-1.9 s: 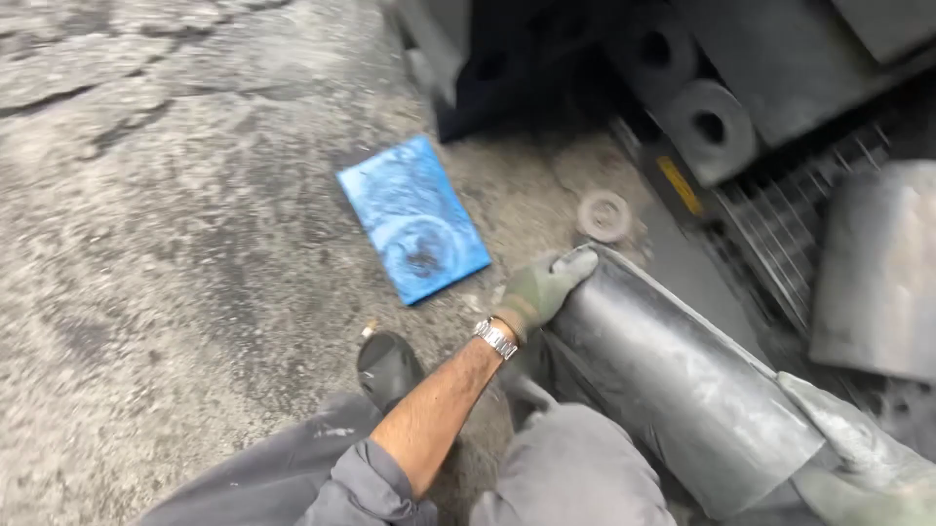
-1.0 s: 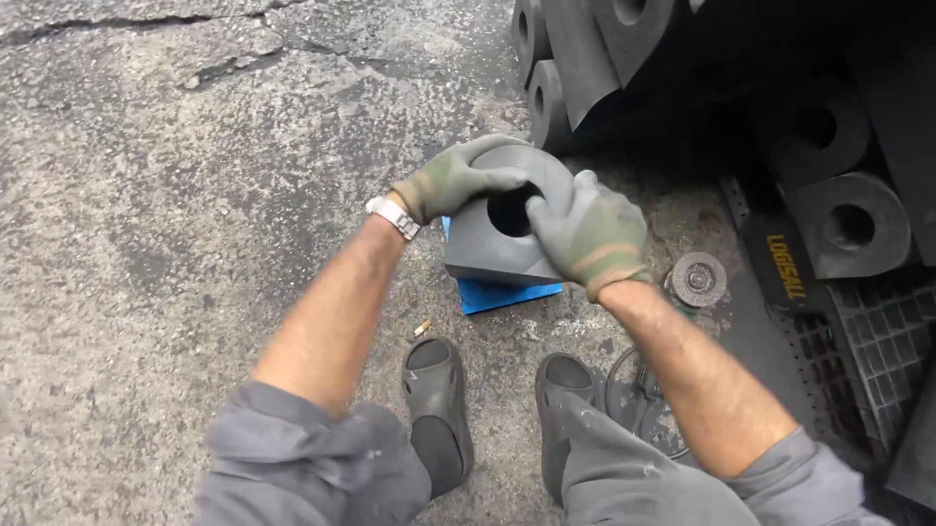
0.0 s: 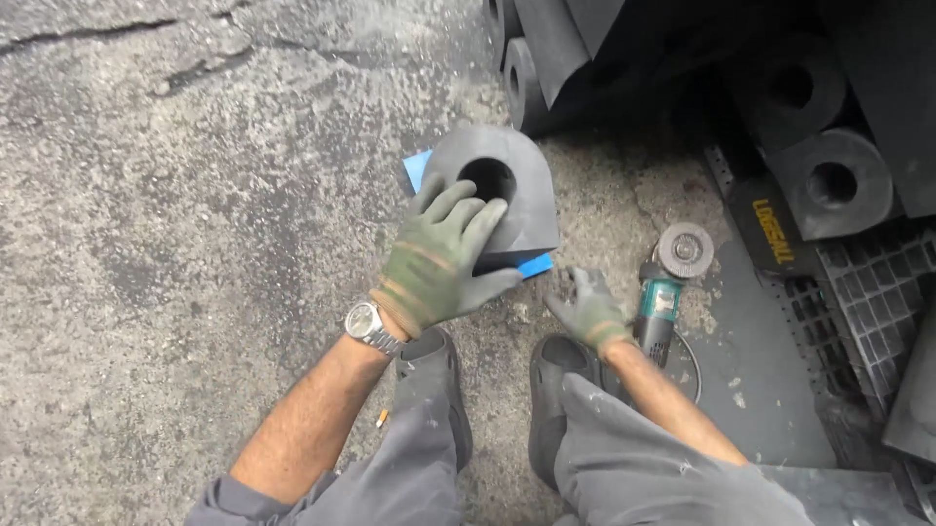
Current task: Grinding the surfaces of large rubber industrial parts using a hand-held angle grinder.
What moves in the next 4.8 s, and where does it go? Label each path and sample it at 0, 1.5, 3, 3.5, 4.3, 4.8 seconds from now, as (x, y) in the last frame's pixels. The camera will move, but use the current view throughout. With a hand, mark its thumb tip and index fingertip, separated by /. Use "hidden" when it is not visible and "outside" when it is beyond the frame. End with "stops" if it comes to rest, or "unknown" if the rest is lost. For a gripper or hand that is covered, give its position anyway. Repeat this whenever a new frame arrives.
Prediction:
black D-shaped rubber block with hole: (494, 196) (525, 235) stops
teal angle grinder with green disc: (665, 292) (784, 294) (696, 344) (673, 342) (664, 338) (678, 335)
left hand: (518, 277)/(501, 211) (607, 416)/(587, 361) (693, 434)/(717, 397) (669, 432)/(692, 386) (667, 430)/(689, 384) (671, 423)/(698, 386)
right hand: (547, 302)/(565, 275) (774, 352)/(748, 312) (683, 348)/(669, 336) (649, 349)/(648, 341) (635, 351)/(638, 336) (648, 343)/(650, 331)

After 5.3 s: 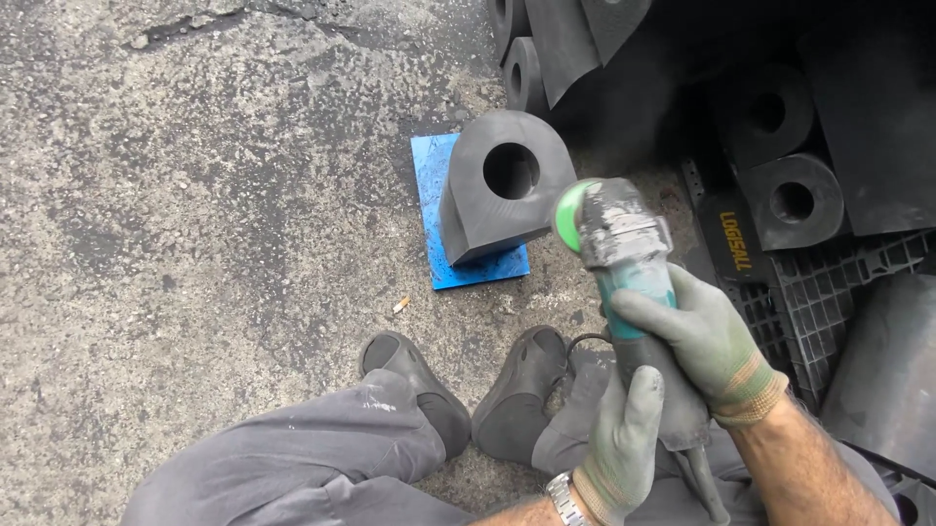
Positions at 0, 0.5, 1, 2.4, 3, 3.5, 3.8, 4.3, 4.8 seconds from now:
teal angle grinder with green disc: (636, 295) (624, 287) (643, 281) (699, 271) (644, 298) (608, 237) (621, 272) (602, 274) (574, 281)
left hand: (646, 374)/(663, 340) (635, 362)/(656, 333) (642, 355)/(665, 335) (649, 277)/(611, 282) (490, 144)/(489, 103) (483, 134)/(487, 106) (476, 130)/(485, 106) stops
right hand: (621, 295)/(620, 286) (609, 289)/(607, 281) (630, 274)/(622, 276) (686, 278)/(672, 261) (637, 306)/(626, 289) (601, 236)/(591, 231) (615, 271)/(601, 264) (590, 285)/(582, 269) (563, 302)/(562, 272)

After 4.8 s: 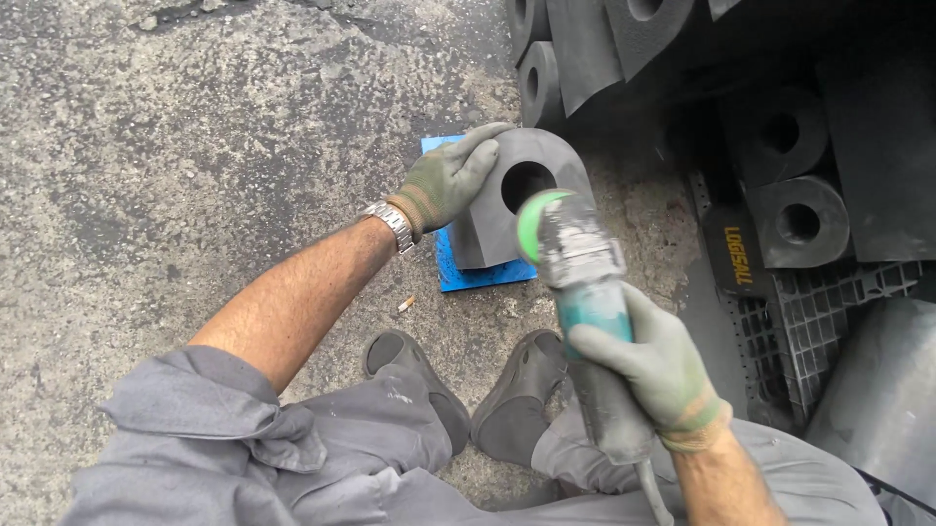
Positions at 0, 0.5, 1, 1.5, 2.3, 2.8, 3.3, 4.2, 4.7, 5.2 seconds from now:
black D-shaped rubber block with hole: (519, 197) (524, 195) (521, 193) (526, 193) (526, 193) (529, 194) (529, 197) (529, 208) (525, 224) (516, 218)
teal angle grinder with green disc: (591, 311) (565, 335) (568, 328) (586, 311) (571, 317) (570, 335) (582, 334) (697, 320) (675, 332) (604, 345)
left hand: (496, 148)/(507, 125) (496, 146)/(507, 122) (496, 146)/(507, 123) (504, 148)/(516, 125) (504, 149)/(517, 130) (507, 147)/(522, 127) (503, 149)/(519, 128) (527, 184)/(559, 151) (512, 209)/(481, 162) (504, 177)/(512, 157)
right hand: (579, 332)/(578, 299) (553, 360)/(553, 318) (555, 351)/(557, 314) (576, 331)/(575, 301) (561, 337)/(561, 309) (561, 361)/(563, 325) (571, 359)/(574, 323) (694, 328)/(677, 310) (668, 345)/(659, 317) (591, 365)/(593, 331)

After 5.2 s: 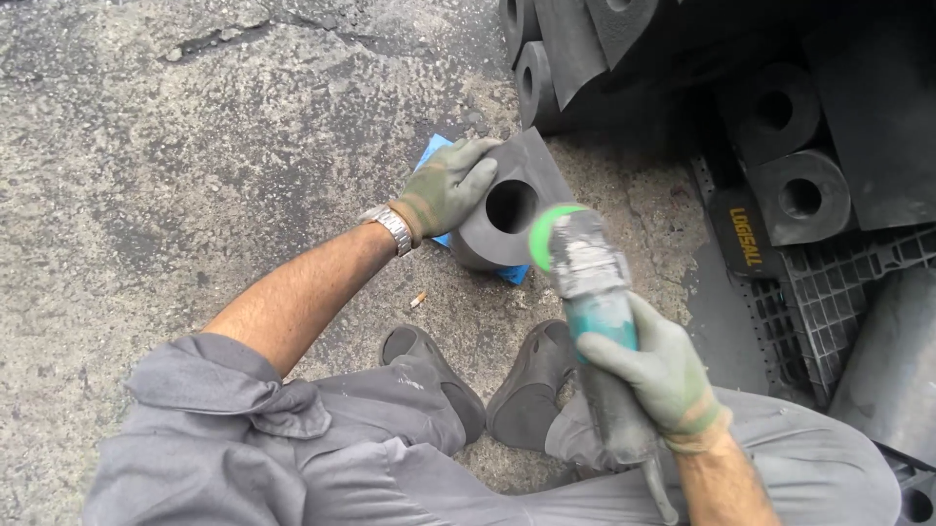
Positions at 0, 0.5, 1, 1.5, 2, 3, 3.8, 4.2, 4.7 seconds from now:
teal angle grinder with green disc: (598, 321) (592, 315) (593, 331) (584, 341) (570, 331) (610, 347) (573, 335) (679, 316) (568, 331)
left hand: (492, 166)/(500, 146) (487, 162)/(499, 143) (487, 161)/(505, 143) (484, 159)/(503, 141) (484, 157)/(501, 138) (485, 156)/(504, 137) (484, 155)/(504, 136) (490, 161)/(504, 144) (501, 138)/(521, 126)
right hand: (585, 341)/(588, 309) (578, 334)/(581, 309) (579, 353)/(583, 323) (573, 365)/(575, 330) (559, 355)/(561, 315) (597, 368)/(592, 337) (562, 361)/(565, 321) (673, 329)/(665, 298) (558, 358)/(562, 308)

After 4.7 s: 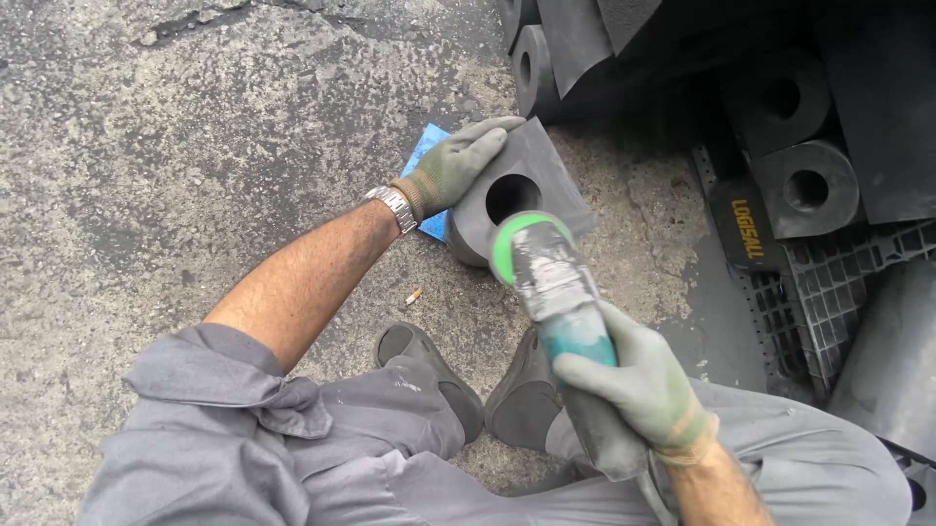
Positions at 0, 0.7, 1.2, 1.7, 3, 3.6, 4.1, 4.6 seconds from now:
black D-shaped rubber block with hole: (515, 196) (517, 198) (522, 197) (529, 199) (515, 210) (507, 220) (525, 212) (515, 210)
teal angle grinder with green disc: (572, 333) (618, 318) (601, 335) (579, 324) (683, 346) (664, 353) (639, 340) (602, 333)
left hand: (502, 136)/(522, 123) (509, 130)/(532, 118) (515, 134)/(535, 122) (523, 144)/(535, 134) (526, 177)/(571, 116) (512, 206)/(508, 162) (537, 195)/(491, 171) (513, 157)/(527, 115)
right hand: (563, 361)/(565, 309) (607, 333)/(602, 309) (589, 354)/(587, 325) (567, 346)/(569, 318) (680, 357)/(669, 327) (664, 364)/(651, 335) (631, 356)/(625, 325) (590, 350)/(589, 324)

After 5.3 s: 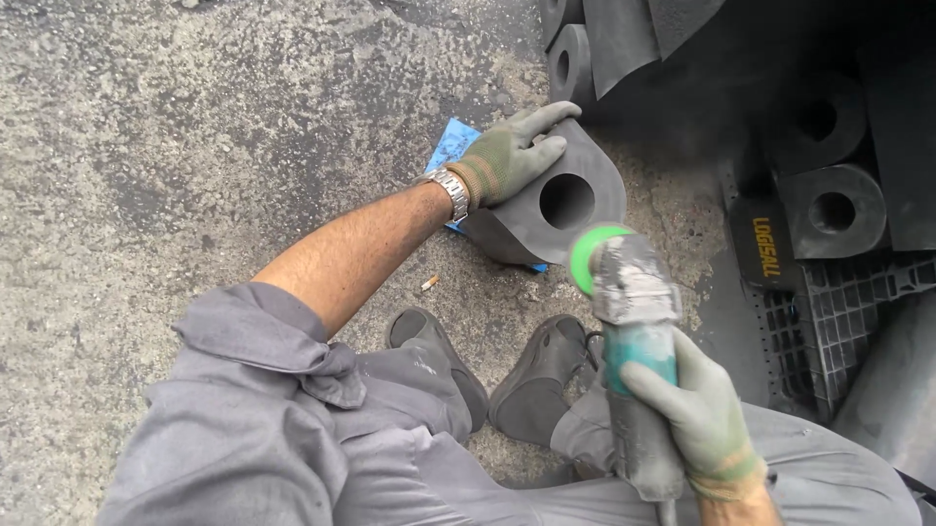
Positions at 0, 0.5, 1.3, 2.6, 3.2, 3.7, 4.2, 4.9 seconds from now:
teal angle grinder with green disc: (638, 351) (632, 350) (666, 337) (659, 308) (643, 336) (635, 356) (624, 362) (568, 308)
right hand: (629, 366)/(620, 341) (624, 367)/(621, 338) (661, 350)/(652, 319) (653, 320)/(642, 301) (638, 350)/(627, 322) (625, 370)/(617, 344) (613, 373)/(608, 345) (559, 330)/(564, 307)

